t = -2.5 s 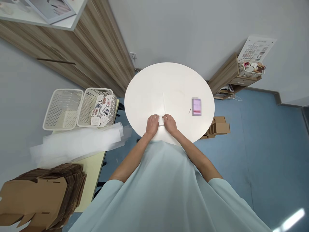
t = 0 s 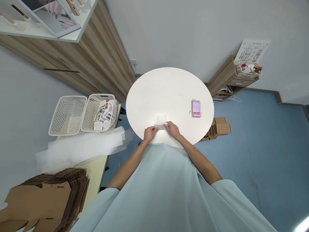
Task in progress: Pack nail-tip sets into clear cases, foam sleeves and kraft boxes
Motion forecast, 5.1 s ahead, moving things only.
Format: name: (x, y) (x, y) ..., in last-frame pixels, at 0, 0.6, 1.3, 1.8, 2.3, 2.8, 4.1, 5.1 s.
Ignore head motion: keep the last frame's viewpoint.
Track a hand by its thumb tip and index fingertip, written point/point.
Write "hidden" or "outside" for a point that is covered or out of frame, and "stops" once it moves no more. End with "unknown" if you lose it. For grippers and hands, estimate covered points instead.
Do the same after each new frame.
white foam-wrapped nail case: (161, 124) (162, 123) (160, 127) (159, 124) (150, 129) (146, 129) stops
kraft cardboard mailer box: (39, 206) (39, 206) (39, 206) (39, 206) (39, 206) (39, 206) (25, 218) outside
left hand: (158, 127)/(158, 131) (159, 126)/(162, 121) (161, 129)/(160, 130) (160, 126)/(154, 124) (147, 132)/(145, 130) (140, 135)/(139, 130) (63, 211)/(67, 204) outside
right hand: (164, 124)/(165, 125) (162, 128)/(160, 122) (163, 127)/(161, 127) (164, 124)/(161, 122) (152, 135)/(153, 129) (147, 136)/(147, 130) (56, 203)/(54, 199) (69, 208)/(72, 206)

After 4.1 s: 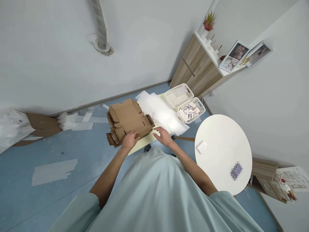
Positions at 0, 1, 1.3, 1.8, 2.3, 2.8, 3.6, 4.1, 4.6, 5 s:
kraft cardboard mailer box: (129, 120) (133, 119) (166, 119) (243, 146) (233, 160) (230, 159) (231, 161) (232, 161) (234, 162) (238, 164)
left hand: (138, 136)/(139, 134) (135, 129)/(140, 124) (154, 129)/(164, 121) (214, 150)/(225, 152) (212, 162)/(215, 165) (205, 158)/(207, 158) (209, 154)/(213, 149) (209, 153)/(211, 151) (209, 150)/(208, 148) (216, 155)/(213, 154)
right hand: (154, 134)/(152, 129) (144, 139)/(145, 140) (174, 127)/(168, 130) (239, 155)/(231, 155) (232, 170)/(226, 171) (228, 161)/(230, 158) (213, 167)/(223, 158) (214, 166)/(222, 157) stops

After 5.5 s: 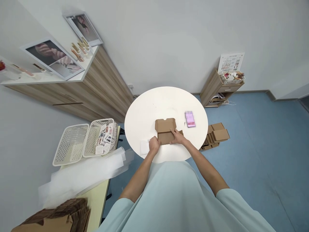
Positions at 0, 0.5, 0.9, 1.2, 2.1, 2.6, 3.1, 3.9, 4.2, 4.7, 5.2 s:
white foam-wrapped nail case: (144, 147) (144, 147) (144, 147) (144, 147) (146, 146) (154, 140) (167, 136) (166, 137) stops
left hand: (158, 141)/(158, 141) (157, 141)/(159, 141) (158, 142)/(159, 141) (158, 142)/(159, 142) (147, 149)/(141, 150) (152, 143)/(148, 143) (164, 139)/(162, 137) (164, 143)/(165, 141) (157, 132)/(153, 127) (157, 128)/(152, 124) (159, 135)/(155, 127)
right hand: (169, 146)/(170, 129) (183, 137)/(184, 138) (175, 136)/(176, 138) (177, 137)/(177, 137) (177, 140)/(178, 143) (171, 140)/(171, 140) (171, 138)/(171, 135) (170, 141)/(169, 140) (174, 127)/(175, 125) (171, 126)/(174, 121) (172, 135)/(174, 125)

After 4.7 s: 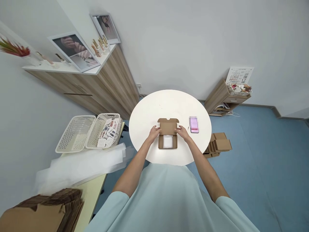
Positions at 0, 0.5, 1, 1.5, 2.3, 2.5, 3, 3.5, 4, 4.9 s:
kraft cardboard mailer box: (168, 133) (169, 137) (169, 141) (168, 143) (168, 145) (168, 145) (168, 143) (169, 152) stops
left hand: (161, 129)/(156, 125) (162, 136)/(160, 128) (160, 145)/(159, 135) (159, 151)/(162, 148) (159, 153)/(160, 149) (158, 153)/(159, 148) (160, 147)/(159, 144) (158, 147)/(159, 146) (160, 153)/(159, 150) (160, 151)/(160, 149)
right hand: (175, 129)/(178, 125) (175, 138)/(178, 128) (176, 147)/(179, 137) (178, 153)/(176, 151) (179, 153)/(176, 155) (178, 153)/(177, 153) (178, 147)/(177, 145) (180, 145)/(180, 153) (179, 151)/(179, 153) (179, 150)/(177, 148)

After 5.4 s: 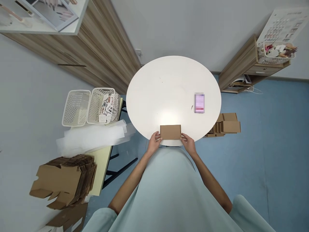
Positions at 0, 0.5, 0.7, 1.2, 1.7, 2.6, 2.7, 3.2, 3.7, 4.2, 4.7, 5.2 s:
kraft cardboard mailer box: (170, 132) (175, 138) (186, 145) (220, 147) (240, 128) (235, 124) stops
left hand: (162, 137)/(159, 131) (168, 146)/(167, 144) (178, 153)/(176, 150) (212, 155)/(208, 150) (232, 134)/(230, 131) (229, 131)/(225, 128) (229, 131)/(225, 128) (216, 135)/(213, 131) (171, 152)/(169, 146) (123, 158)/(126, 151) (98, 141)/(101, 137) (101, 118)/(101, 114)
right hand: (181, 137)/(181, 133) (188, 143)/(186, 139) (201, 151)/(198, 146) (237, 156)/(232, 152) (256, 135)/(252, 135) (249, 126)/(247, 127) (252, 126)/(248, 127) (237, 126)/(233, 125) (190, 141)/(189, 137) (142, 143)/(144, 140) (114, 127)/(119, 127) (112, 119)/(117, 118)

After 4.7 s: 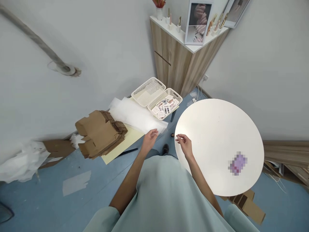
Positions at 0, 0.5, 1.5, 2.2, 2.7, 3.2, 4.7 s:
card of dark nail tips: hidden hidden (165, 102) (188, 126) (205, 150) (202, 149) (192, 140)
left hand: (158, 133)/(158, 130) (162, 113)/(163, 110) (167, 109)/(166, 109) (187, 123)/(183, 123) (205, 147)/(200, 146) (203, 149)/(203, 145) (195, 141)/(193, 137)
right hand: (178, 136)/(177, 136) (182, 129)/(182, 130) (188, 140)/(187, 141) (198, 143)/(196, 142) (208, 158)/(204, 158) (203, 157)/(200, 158) (194, 146)/(192, 148)

